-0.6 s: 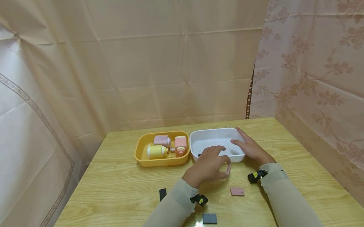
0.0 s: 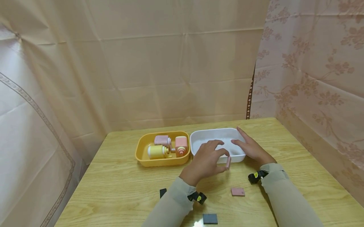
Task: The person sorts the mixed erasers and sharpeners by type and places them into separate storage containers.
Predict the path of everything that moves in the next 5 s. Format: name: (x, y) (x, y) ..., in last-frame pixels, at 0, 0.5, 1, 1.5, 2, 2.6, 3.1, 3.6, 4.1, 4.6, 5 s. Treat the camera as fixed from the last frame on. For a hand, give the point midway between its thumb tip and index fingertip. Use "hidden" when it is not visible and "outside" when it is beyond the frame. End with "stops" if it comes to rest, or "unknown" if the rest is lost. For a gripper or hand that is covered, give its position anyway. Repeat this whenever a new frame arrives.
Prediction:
pink eraser: (229, 162) (224, 152) (219, 146) (215, 143) (213, 143) (212, 143) (212, 145) (214, 154) stops
left hand: (229, 163) (224, 153) (219, 147) (215, 143) (213, 143) (213, 143) (214, 144) (214, 145) (215, 145) (216, 146) (213, 149)

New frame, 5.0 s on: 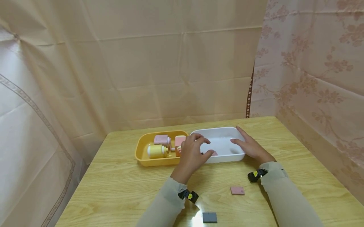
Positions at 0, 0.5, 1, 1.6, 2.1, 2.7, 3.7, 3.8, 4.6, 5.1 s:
left hand: (212, 148) (205, 153) (197, 157) (185, 167) (177, 178) (171, 187) (167, 195) (167, 195) (168, 194) (170, 188)

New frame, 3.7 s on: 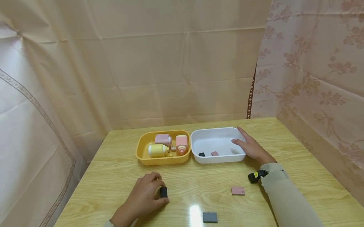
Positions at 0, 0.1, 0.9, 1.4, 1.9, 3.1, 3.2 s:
black eraser: (164, 192) (164, 192) (165, 191) (168, 187) (174, 179) (183, 166) (183, 166)
left hand: (168, 194) (167, 195) (168, 193) (170, 188) (177, 181) (185, 167) (185, 167)

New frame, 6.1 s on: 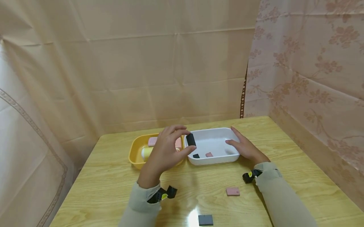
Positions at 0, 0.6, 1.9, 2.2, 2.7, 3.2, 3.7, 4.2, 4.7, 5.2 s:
black eraser: (191, 139) (193, 135) (195, 140) (196, 141) (196, 142) (196, 143) (196, 143) (196, 143) (195, 143) (197, 152)

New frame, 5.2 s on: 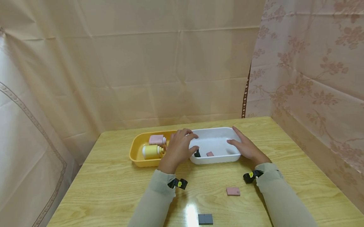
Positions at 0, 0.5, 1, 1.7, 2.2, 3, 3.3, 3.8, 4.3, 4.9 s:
left hand: (199, 143) (199, 144) (200, 145) (199, 150) (201, 152) (207, 159) (208, 164) (209, 172) (211, 178) (211, 185)

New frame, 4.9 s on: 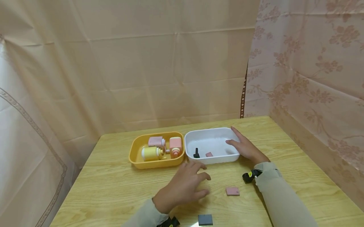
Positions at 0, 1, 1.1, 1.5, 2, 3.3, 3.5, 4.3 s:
gray eraser: (205, 219) (205, 219) (205, 219) (205, 219) (207, 219) (207, 211) (207, 209) (207, 195)
left hand: (210, 186) (211, 209) (211, 211) (208, 219) (206, 221) (207, 212) (208, 211) (208, 197)

